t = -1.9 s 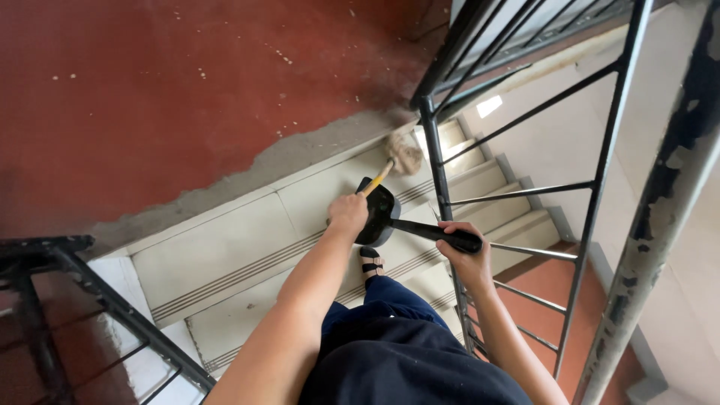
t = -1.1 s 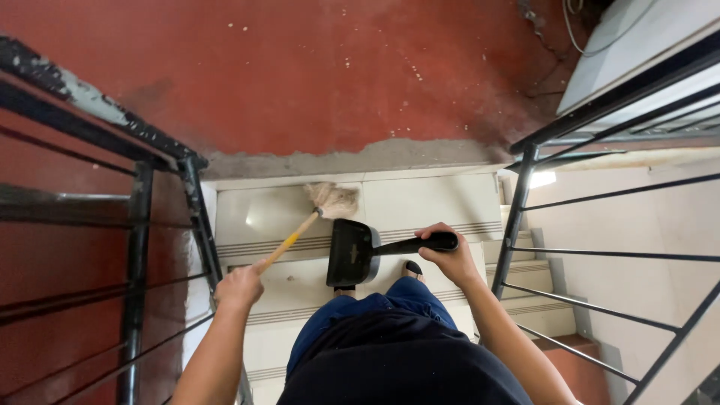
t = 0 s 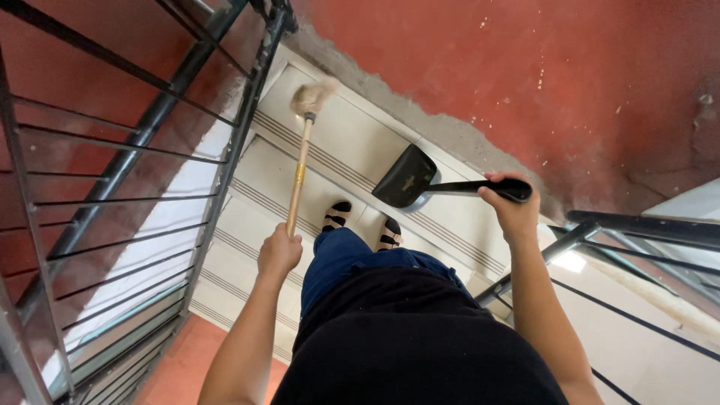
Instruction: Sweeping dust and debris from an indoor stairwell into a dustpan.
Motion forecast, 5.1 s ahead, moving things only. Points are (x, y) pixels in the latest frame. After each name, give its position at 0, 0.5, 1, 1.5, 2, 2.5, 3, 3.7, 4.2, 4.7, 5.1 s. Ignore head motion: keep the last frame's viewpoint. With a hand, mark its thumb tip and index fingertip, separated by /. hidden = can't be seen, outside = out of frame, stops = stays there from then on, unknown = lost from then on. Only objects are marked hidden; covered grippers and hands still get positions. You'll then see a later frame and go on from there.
wooden-handled broom: (302, 166) (289, 148) (292, 129) (273, 141) (262, 124) (269, 139) (334, 166) (371, 205) (300, 152) (358, 196) (369, 195)
black long-handled dustpan: (421, 186) (431, 176) (416, 153) (404, 156) (395, 158) (395, 161) (397, 164) (425, 186) (465, 211) (477, 215) (492, 230)
left hand: (298, 237)/(287, 228) (310, 192)/(308, 195) (303, 182)/(294, 178) (226, 196)/(229, 179) (199, 169)/(210, 155) (201, 191)/(206, 176) (301, 216)/(299, 206) (335, 251)/(329, 250) (287, 201)/(289, 202) (313, 237)/(311, 242) (375, 232)/(364, 230)
right hand: (475, 192)/(493, 183) (482, 190)/(501, 186) (457, 176)/(474, 174) (455, 183)/(468, 179) (446, 187)/(460, 185) (443, 192)/(456, 189) (441, 186)/(451, 179) (453, 189)/(464, 183) (506, 220)/(519, 213) (522, 219)/(535, 210) (541, 240)/(555, 233)

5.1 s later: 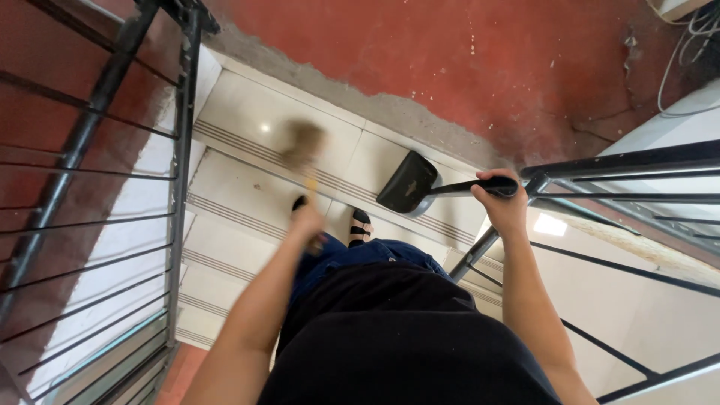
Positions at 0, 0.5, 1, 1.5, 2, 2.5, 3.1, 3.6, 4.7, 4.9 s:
wooden-handled broom: (311, 180) (261, 168) (344, 179) (227, 48) (323, 128) outside (335, 30) (446, 149) (415, 165) (405, 116)
black long-handled dustpan: (424, 189) (426, 188) (421, 191) (393, 183) (378, 158) (407, 162) (458, 184) (500, 207) (475, 208) (452, 201)
left hand: (322, 216)/(312, 216) (253, 208)/(248, 212) (294, 232)/(301, 221) (221, 133)/(210, 124) (269, 172)/(276, 157) (214, 52)/(206, 48) (293, 93)/(291, 82) (378, 162)/(378, 156) (343, 177)/(355, 163) (316, 129)/(329, 116)
right hand: (472, 189)/(483, 180) (475, 187)/(484, 176) (474, 188)/(486, 181) (456, 188)/(472, 191) (436, 186)/(450, 197) (465, 222)/(474, 239) (511, 247)/(522, 263) (558, 262)/(573, 278) (511, 262)/(524, 280) (476, 264)/(490, 281)

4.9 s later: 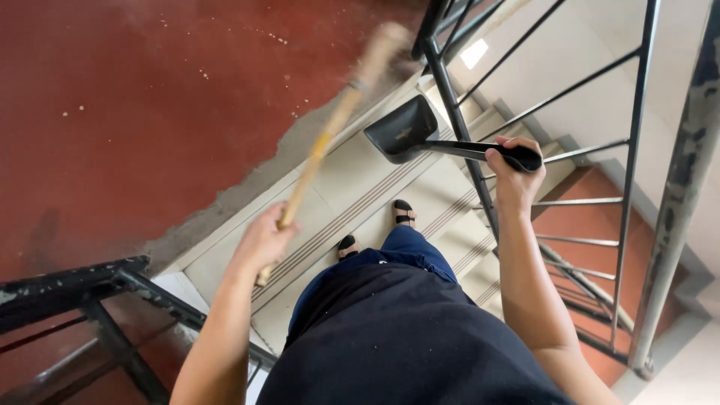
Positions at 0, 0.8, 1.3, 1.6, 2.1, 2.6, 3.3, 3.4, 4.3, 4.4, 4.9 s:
wooden-handled broom: (323, 142) (370, 185) (390, 196) (392, 194) (443, 228) (459, 220) (446, 213) (434, 230) (403, 297) (413, 280) (380, 321)
black long-handled dustpan: (420, 141) (427, 204) (447, 223) (459, 224) (493, 225) (515, 249) (513, 250) (512, 253) (452, 280) (442, 284) (441, 293)
left hand: (293, 225)/(287, 206) (330, 254)/(326, 234) (336, 252)/(341, 253) (348, 246)/(351, 238) (425, 259)/(420, 256) (452, 233)/(452, 247) (443, 229)/(438, 228) (430, 249)/(424, 248) (416, 332)/(406, 322) (422, 318)/(415, 306) (389, 353)/(380, 340)
right hand: (487, 150)/(508, 146) (493, 240)/(512, 238) (505, 250)/(525, 243) (522, 229)/(534, 216) (544, 250)/(548, 241) (566, 277)/(571, 269) (564, 282)/(568, 275) (561, 282)/(565, 275) (512, 294)/(514, 286) (502, 296)/(505, 288) (513, 306)/(514, 293)

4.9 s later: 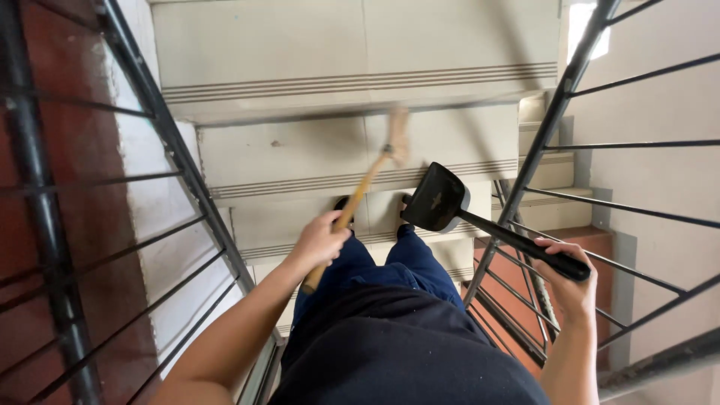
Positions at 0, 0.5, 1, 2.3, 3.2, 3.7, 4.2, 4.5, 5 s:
wooden-handled broom: (359, 192) (503, 170) (404, 179) (261, 252) (237, 211) (223, 207) (252, 209) (242, 213) (232, 225)
black long-handled dustpan: (452, 208) (520, 212) (501, 210) (337, 182) (332, 169) (320, 171) (320, 171) (324, 171) (321, 179)
left hand: (348, 232)/(343, 215) (491, 189)/(484, 183) (390, 199)/(389, 200) (320, 253)/(309, 253) (271, 259)/(254, 248) (248, 242)/(240, 235) (281, 247)/(270, 240) (279, 243)/(267, 235) (279, 259)/(256, 250)
right hand: (536, 269)/(551, 255) (575, 285)/(591, 281) (565, 268)/(578, 260) (399, 170)/(412, 155) (380, 166)/(388, 151) (374, 158)/(386, 143) (367, 159)/(377, 145) (356, 152)/(364, 135) (341, 149)/(347, 134)

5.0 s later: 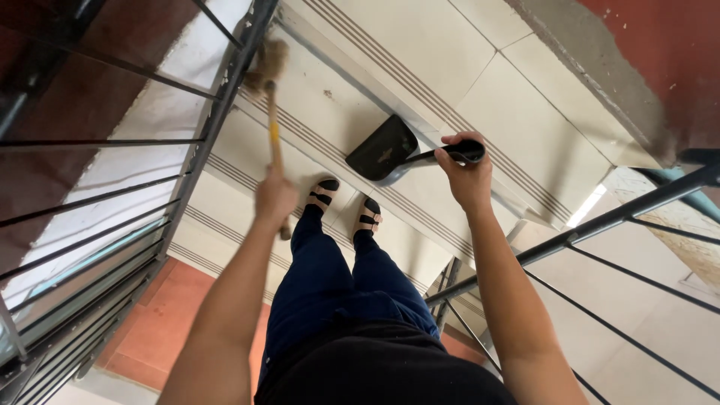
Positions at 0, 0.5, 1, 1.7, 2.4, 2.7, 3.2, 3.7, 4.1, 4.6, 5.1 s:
wooden-handled broom: (274, 129) (306, 143) (269, 147) (293, 141) (271, 123) (396, 207) (367, 167) (353, 172) (450, 229) (423, 202) (420, 234)
black long-handled dustpan: (397, 159) (394, 153) (405, 169) (437, 188) (470, 208) (492, 224) (506, 234) (521, 244) (539, 261) (539, 261) (513, 260)
left hand: (293, 193)/(273, 168) (314, 199)/(302, 181) (273, 206)/(263, 189) (288, 200)/(275, 180) (264, 184)/(251, 179) (390, 252)/(383, 260) (374, 216)/(365, 214) (338, 223)/(325, 214) (434, 267)/(427, 251) (425, 245)/(411, 232) (396, 276)/(385, 269)
right hand: (436, 150)/(453, 142) (431, 143)/(448, 135) (470, 181)/(488, 179) (482, 198)/(498, 193) (515, 247)/(530, 244) (537, 249)/(553, 248) (546, 256)/(560, 252) (573, 284)/(590, 282) (586, 296)/(604, 295) (585, 299)/(598, 296) (575, 290)/(593, 283)

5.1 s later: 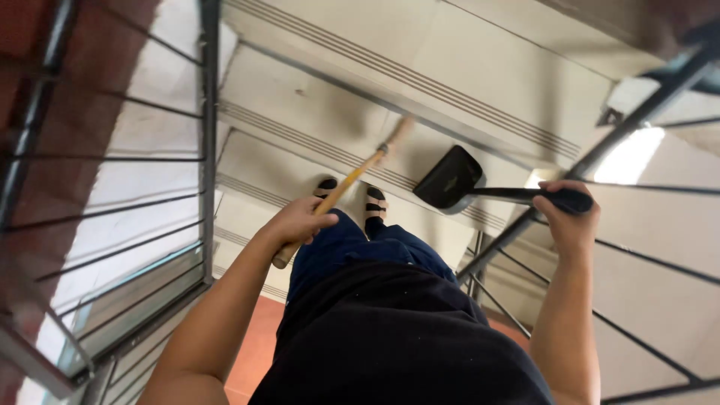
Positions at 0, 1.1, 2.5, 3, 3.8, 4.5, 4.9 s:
wooden-handled broom: (352, 178) (207, 214) (204, 239) (175, 218) (184, 289) (289, 246) (267, 236)
black long-handled dustpan: (466, 189) (256, 148) (307, 199) (268, 216) (261, 235) (305, 206) (291, 185)
left hand: (333, 221)/(329, 219) (226, 245)/(235, 257) (272, 288)/(264, 278) (246, 260)/(241, 253) (233, 362)/(229, 352) (330, 292)/(325, 288) (295, 294)/(296, 290)
right hand: (538, 204)/(554, 191) (306, 125)/(315, 108) (333, 157)/(344, 141) (303, 177)/(314, 162) (293, 192)/(290, 180) (349, 164)/(357, 151) (338, 144)/(347, 128)

